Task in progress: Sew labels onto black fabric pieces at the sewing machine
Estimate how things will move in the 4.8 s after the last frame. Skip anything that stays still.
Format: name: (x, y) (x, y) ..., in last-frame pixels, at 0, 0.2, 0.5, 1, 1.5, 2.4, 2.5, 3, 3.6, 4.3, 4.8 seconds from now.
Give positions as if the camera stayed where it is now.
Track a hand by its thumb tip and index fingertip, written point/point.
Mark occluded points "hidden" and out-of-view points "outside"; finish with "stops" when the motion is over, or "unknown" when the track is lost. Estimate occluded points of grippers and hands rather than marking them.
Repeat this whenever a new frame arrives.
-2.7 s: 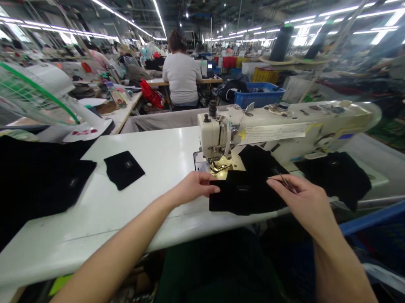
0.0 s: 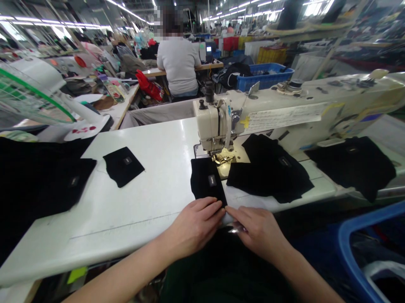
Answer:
black fabric piece with label: (208, 183) (206, 180) (204, 170) (200, 160) (196, 152) (191, 144) (191, 143) (148, 158) (152, 160) stops
black fabric piece with label: (250, 178) (250, 178) (243, 177) (257, 176) (284, 222) (262, 211) (252, 194) (217, 213) (210, 202) (207, 199) (209, 194)
small pink thread snips: (235, 226) (233, 216) (246, 169) (271, 166) (320, 198) (294, 203) (287, 205) (256, 219) (254, 212) (240, 223) (235, 224)
left hand: (218, 224)/(228, 213) (219, 218)/(227, 210) (219, 206)/(225, 199) (214, 188)/(219, 184) (210, 173)/(215, 170) (208, 164)/(213, 160) (207, 164)/(213, 159) (178, 173)/(181, 173) (199, 171)/(200, 172) (208, 165)/(209, 162) (210, 165)/(212, 166)
right hand: (238, 221)/(225, 210) (237, 215)/(224, 208) (250, 170)/(243, 164) (261, 167)/(258, 165) (298, 201)/(301, 211) (273, 201)/(273, 204) (263, 200)/(271, 207) (237, 218)/(232, 220) (235, 213)/(239, 216) (229, 220)/(220, 217) (237, 221)/(224, 216)

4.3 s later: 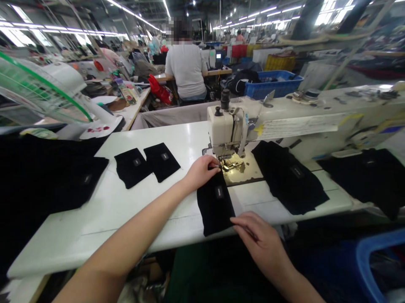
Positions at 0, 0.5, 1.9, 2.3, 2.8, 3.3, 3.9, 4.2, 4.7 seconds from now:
small pink thread snips: (250, 232) (245, 232) (265, 219) (267, 213) (269, 211) (255, 235) (250, 238) (246, 232) (243, 231)
left hand: (217, 169)/(218, 166) (219, 169)/(221, 170) (209, 176)/(208, 172) (204, 173)/(201, 176) (206, 178)/(201, 179) (214, 169)/(213, 171) (219, 170)/(221, 172) (219, 168)/(222, 168) (219, 168)/(220, 168)
right hand: (239, 228)/(229, 224) (247, 229)/(233, 223) (245, 217)/(251, 201) (247, 211)/(249, 200) (252, 207)/(251, 207) (242, 231)/(237, 230) (251, 229)/(237, 223) (248, 226)/(237, 225) (246, 227)/(235, 224)

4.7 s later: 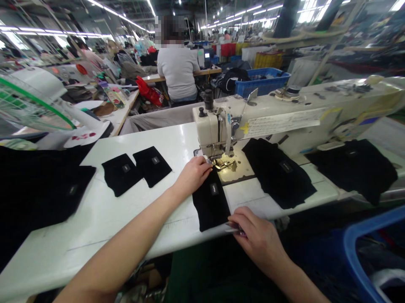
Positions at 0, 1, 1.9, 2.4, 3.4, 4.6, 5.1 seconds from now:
black fabric piece with label: (211, 199) (211, 197) (207, 181) (203, 167) (194, 149) (195, 159) (172, 150)
small pink thread snips: (237, 231) (235, 227) (235, 222) (224, 197) (224, 186) (264, 146) (317, 158)
left hand: (211, 168)/(212, 169) (207, 174)/(214, 170) (214, 223)/(225, 211) (211, 199)/(219, 192) (207, 170)/(213, 167) (189, 153)/(182, 150) (161, 143)/(156, 142)
right hand: (240, 226)/(229, 224) (237, 224)/(229, 223) (238, 221)/(224, 211) (228, 197)/(218, 191) (226, 186)/(219, 179) (265, 150)/(260, 145) (303, 154)/(302, 146)

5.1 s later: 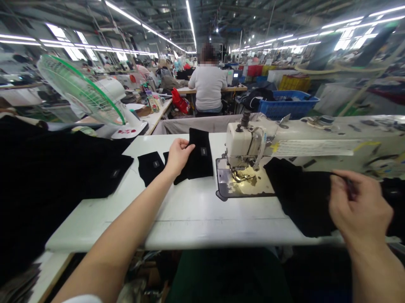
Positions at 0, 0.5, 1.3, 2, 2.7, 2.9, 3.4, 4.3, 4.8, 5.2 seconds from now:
black fabric piece with label: (199, 154) (179, 164) stops
black fabric piece with label: (307, 198) (256, 233) (231, 212) (231, 211) (231, 206) (232, 205) (231, 204) (231, 183) (227, 170) (225, 160)
small pink thread snips: (350, 187) (308, 240) (272, 231) (260, 246) (255, 238) (254, 236) (249, 233) (247, 222) (242, 197) (244, 194)
left hand: (193, 146)/(189, 145) (261, 235)/(263, 210) (229, 179)/(227, 180) (232, 180)/(234, 182) (232, 177)/(232, 179) (232, 178)/(233, 178) (230, 176)/(233, 176) (239, 223)/(244, 218) (235, 199)/(240, 197) (233, 186)/(236, 184)
right hand: (335, 180)/(333, 172) (276, 227)/(277, 219) (253, 230)/(251, 227) (256, 238)/(243, 229) (254, 234)/(244, 230) (255, 235)/(245, 230) (258, 237)/(245, 230) (251, 222)/(240, 210) (244, 198)/(237, 191) (248, 196)/(240, 187)

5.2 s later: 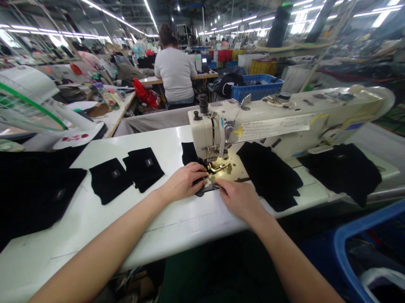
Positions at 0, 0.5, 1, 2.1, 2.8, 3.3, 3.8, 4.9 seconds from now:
black fabric piece with label: (192, 156) (189, 151) (186, 153) (163, 169) stops
black fabric piece with label: (270, 175) (263, 173) (265, 172) (244, 219) (212, 203) (209, 212) (207, 209) (205, 203)
small pink thread snips: (219, 187) (277, 159) (285, 159) (288, 223) (259, 205) (246, 236) (239, 243) (230, 230)
left hand: (206, 181)/(210, 178) (204, 171)/(208, 171) (196, 166)/(199, 161) (212, 219)/(212, 170) (197, 181)/(196, 176) (205, 175)/(206, 174) (207, 175)/(207, 177) (205, 173)/(207, 172)
right hand: (223, 188)/(215, 180) (273, 161)/(271, 158) (279, 155)/(276, 153) (255, 223)/(256, 222) (242, 205)/(243, 207) (230, 234)/(230, 232) (236, 232)/(222, 229) (232, 227)/(221, 225)

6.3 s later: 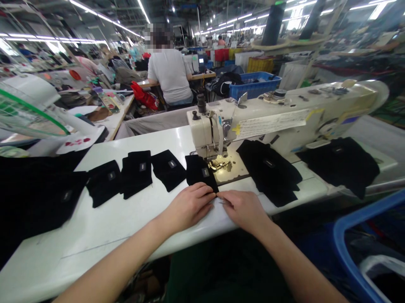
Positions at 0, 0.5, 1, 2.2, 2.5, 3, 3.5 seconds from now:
black fabric piece with label: (200, 172) (195, 159) (188, 150) (180, 181) (178, 194) (189, 204) (180, 223)
small pink thread snips: (223, 202) (213, 183) (219, 192) (198, 188) (201, 173) (211, 181) (192, 190)
left hand: (213, 205)/(219, 198) (208, 184)/(212, 180) (205, 172)/(209, 169) (187, 209)/(196, 199) (183, 226)/(192, 214) (195, 247)/(204, 236) (169, 204)/(165, 184)
right hand: (226, 201)/(216, 195) (218, 183)/(212, 179) (223, 193)/(215, 185) (197, 183)/(195, 186) (197, 175)/(198, 185) (199, 192)/(199, 187) (179, 203)/(179, 203)

